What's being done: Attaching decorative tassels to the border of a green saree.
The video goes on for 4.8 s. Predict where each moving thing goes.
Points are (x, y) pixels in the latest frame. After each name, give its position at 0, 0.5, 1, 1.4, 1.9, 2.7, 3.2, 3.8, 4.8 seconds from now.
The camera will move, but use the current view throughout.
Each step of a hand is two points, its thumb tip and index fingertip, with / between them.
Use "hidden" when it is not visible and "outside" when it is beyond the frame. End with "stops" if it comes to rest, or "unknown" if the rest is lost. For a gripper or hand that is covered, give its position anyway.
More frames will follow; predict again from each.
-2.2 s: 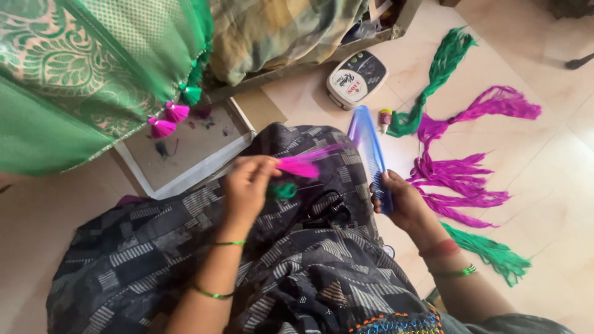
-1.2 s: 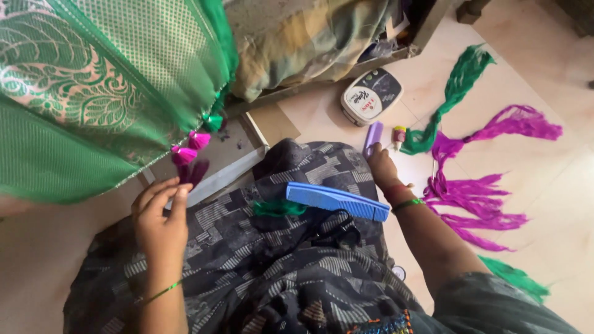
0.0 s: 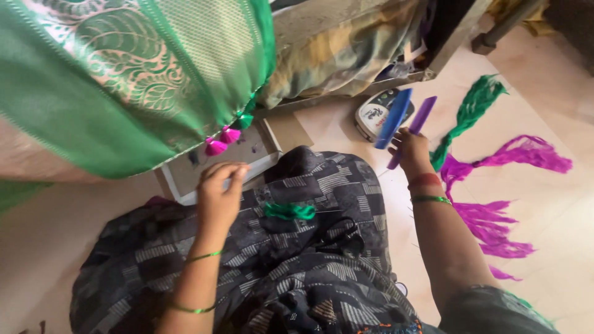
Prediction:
purple comb: (413, 131) (398, 166) (414, 189) (374, 185) (374, 177) (322, 238) stops
small magenta tassel thread bundle: (317, 165) (378, 162) (357, 186) (357, 185) (356, 189) (321, 185) (286, 181) (252, 185) (324, 175)
green saree with patterned border: (116, 83) (116, 83) (116, 83) (116, 83) (116, 83) (116, 83) (116, 83) (116, 109) (89, 111)
long metal needle: hidden (385, 150) (388, 159) (390, 166) (392, 166) (381, 150) (365, 126) hidden hidden
left hand: (244, 169)/(245, 168) (367, 172)/(367, 171) (343, 198)/(344, 199) (342, 199)/(342, 200) (340, 201)/(340, 201) (280, 202)/(278, 195) (271, 204)/(265, 211) (227, 193)/(223, 175) (275, 183)/(273, 170)
right hand: (404, 129)/(403, 129) (407, 181)/(407, 179) (402, 190)/(400, 192) (381, 190)/(386, 190) (383, 189)/(387, 189) (299, 200)/(292, 185) (326, 152)/(323, 152) (277, 174)/(269, 171) (370, 187)/(357, 177)

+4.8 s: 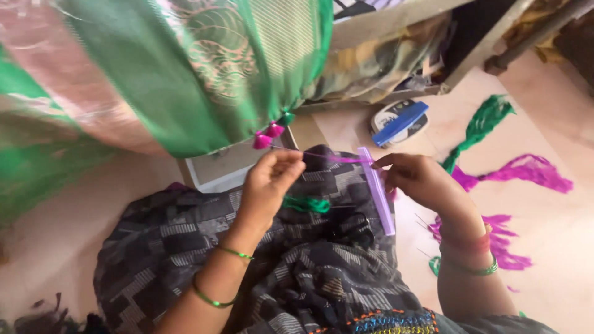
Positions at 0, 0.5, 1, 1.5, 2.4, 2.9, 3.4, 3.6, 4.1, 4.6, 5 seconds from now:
small magenta tassel thread bundle: (345, 161) (337, 181) (361, 183) (345, 154) (283, 174) hidden hidden hidden (251, 204) (268, 194) (262, 190)
green saree with patterned border: (139, 79) (139, 79) (139, 79) (139, 79) (137, 97) (136, 98) (131, 101) (134, 100) (127, 89) (154, 98) (136, 79)
long metal needle: hidden (345, 211) (374, 148) hidden hidden hidden hidden hidden hidden hidden hidden
left hand: (300, 163)/(298, 152) (312, 163)/(313, 164) (362, 198)/(352, 145) (283, 175)/(270, 158) (255, 169)/(259, 162) (257, 173)/(264, 167) (253, 176)/(259, 172) (255, 172)/(259, 164) (251, 136)/(256, 139) (266, 136)/(272, 157) (254, 149)/(263, 166)
right hand: (387, 175)/(375, 165) (372, 210)/(363, 205) (366, 164)/(365, 162) (369, 133)/(368, 126) (296, 156)/(287, 154) (289, 152)/(277, 146) (290, 156)/(280, 154) (278, 160)/(268, 152) (273, 173)/(261, 171) (286, 173)/(269, 176) (269, 157)/(268, 164)

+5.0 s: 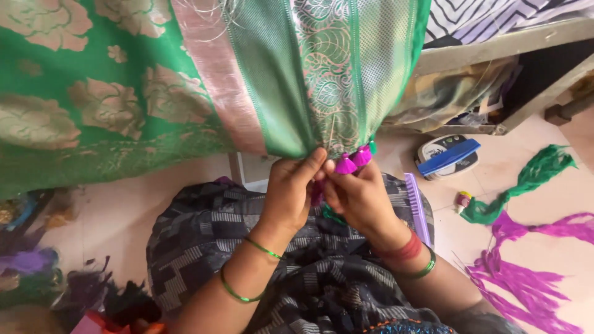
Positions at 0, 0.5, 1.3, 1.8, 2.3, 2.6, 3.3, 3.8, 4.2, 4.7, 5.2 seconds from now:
purple comb: (418, 212) (418, 212) (418, 212) (418, 212) (418, 212) (418, 212) (422, 218) (375, 180) (392, 172) (383, 143) (378, 165)
small magenta tassel thread bundle: (317, 193) (319, 196) (335, 166) (356, 178) (328, 164) (317, 165) (317, 154) (315, 163) (318, 166) (319, 166) (317, 159)
green saree with patterned border: (237, 79) (242, 86) (242, 82) (245, 89) (243, 76) (240, 91) (245, 94) (247, 82) (245, 72) stops
left hand: (319, 155)/(323, 171) (334, 164)/(338, 161) (326, 142)/(335, 143) (326, 167)/(329, 157) (325, 162)/(336, 162) (305, 165)/(309, 159) (319, 137)/(319, 128) (321, 134)/(325, 137) (321, 138)/(327, 145) (321, 134)/(326, 144) (320, 135)/(323, 140)
right hand: (329, 165)/(326, 171) (353, 147)/(356, 144) (410, 97)/(418, 91) (457, 172)/(434, 174) (369, 153)/(339, 155) (322, 141)/(314, 144) (417, 212)/(424, 214) (392, 182)/(389, 170) (369, 182)/(354, 175) (367, 153)/(352, 149) (367, 164)/(350, 161)

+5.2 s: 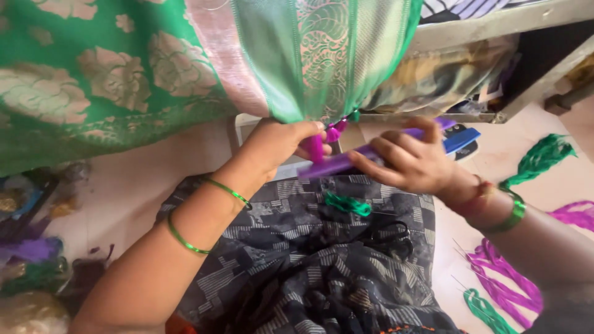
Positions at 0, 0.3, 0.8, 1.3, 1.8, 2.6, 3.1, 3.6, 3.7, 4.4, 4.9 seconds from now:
purple comb: (376, 148) (372, 138) (315, 236) (297, 206) stops
small magenta tassel thread bundle: (316, 148) (317, 159) (320, 162) (331, 162) (338, 169) (321, 149) (318, 155) (317, 152) (317, 151) (315, 147) (310, 168)
green saree with patterned border: (237, 60) (235, 62) (238, 65) (240, 61) (238, 61) (230, 56) (237, 57) (239, 64) (237, 64) (238, 69) (243, 73)
left hand: (318, 123)/(321, 129) (315, 125)/(318, 129) (323, 147)/(330, 155) (320, 157)/(319, 144) (329, 146)/(335, 146) (320, 141)/(321, 142) (304, 136)/(313, 138) (312, 147)/(319, 149) (309, 147)/(315, 149) (304, 134)/(312, 138) (313, 150)/(314, 145)
right hand: (366, 152)/(348, 149) (369, 145)/(345, 135) (334, 236)/(329, 218) (329, 143)/(322, 153) (346, 169)/(345, 173) (329, 95)/(322, 93) (442, 138)/(430, 141) (321, 174)/(301, 146) (313, 181)/(287, 146) (368, 180)/(355, 155) (314, 130)/(312, 124)

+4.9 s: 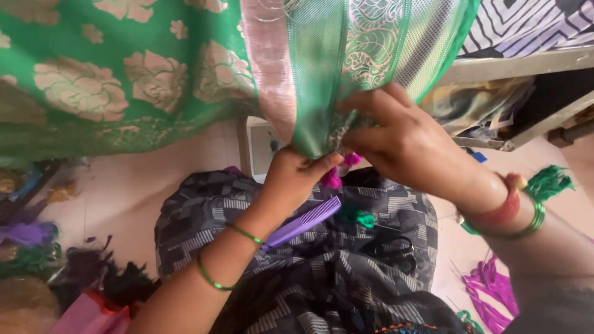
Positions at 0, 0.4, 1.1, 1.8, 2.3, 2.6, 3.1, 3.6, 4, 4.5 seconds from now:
small magenta tassel thread bundle: (331, 178) (328, 176) (323, 172) (318, 155) (322, 161) (326, 160) (333, 160) (341, 159) (339, 155) (338, 155)
green saree with patterned border: (276, 74) (272, 57) (275, 52) (275, 50) (273, 47) (275, 43) (265, 49) (271, 51) (263, 50) (262, 48)
left hand: (338, 161)/(338, 155) (321, 152)/(324, 150) (323, 156)/(324, 149) (325, 149)/(326, 143) (326, 154)/(326, 149) (323, 145)/(321, 145) (336, 150)/(334, 146) (335, 146)/(328, 146) (322, 142)/(315, 142) (315, 141)/(316, 147)
right hand: (350, 145)/(349, 139) (316, 143)/(306, 137) (364, 152)/(360, 144) (332, 134)/(321, 126) (362, 168)/(350, 160) (326, 135)/(323, 130) (352, 139)/(352, 137) (350, 143)/(346, 145) (349, 143)/(348, 144) (348, 147)/(346, 146)

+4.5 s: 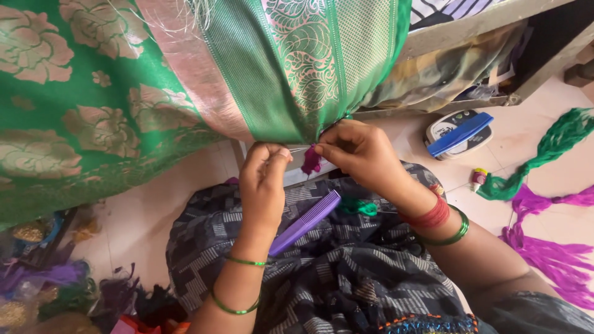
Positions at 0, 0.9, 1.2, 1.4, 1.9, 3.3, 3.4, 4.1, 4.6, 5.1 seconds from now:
small magenta tassel thread bundle: (312, 161) (311, 163) (315, 163) (313, 163) (307, 163) (323, 165) (329, 166) (328, 166) (327, 166) (316, 167)
left hand: (286, 153)/(289, 158) (298, 156)/(295, 153) (312, 164)/(310, 166) (310, 170)/(307, 172) (316, 179)/(311, 177) (320, 169)/(318, 167) (322, 171)/(318, 168) (332, 174)/(337, 156) (312, 167)/(312, 162) (307, 156)/(301, 158)
right hand: (319, 151)/(319, 150) (319, 156)/(322, 153) (320, 153)/(326, 149) (336, 153)/(338, 147) (338, 165)/(329, 156) (332, 165)/(329, 156) (335, 157)/(333, 153) (345, 165)/(338, 157) (345, 166)/(339, 159) (347, 164)/(325, 156)

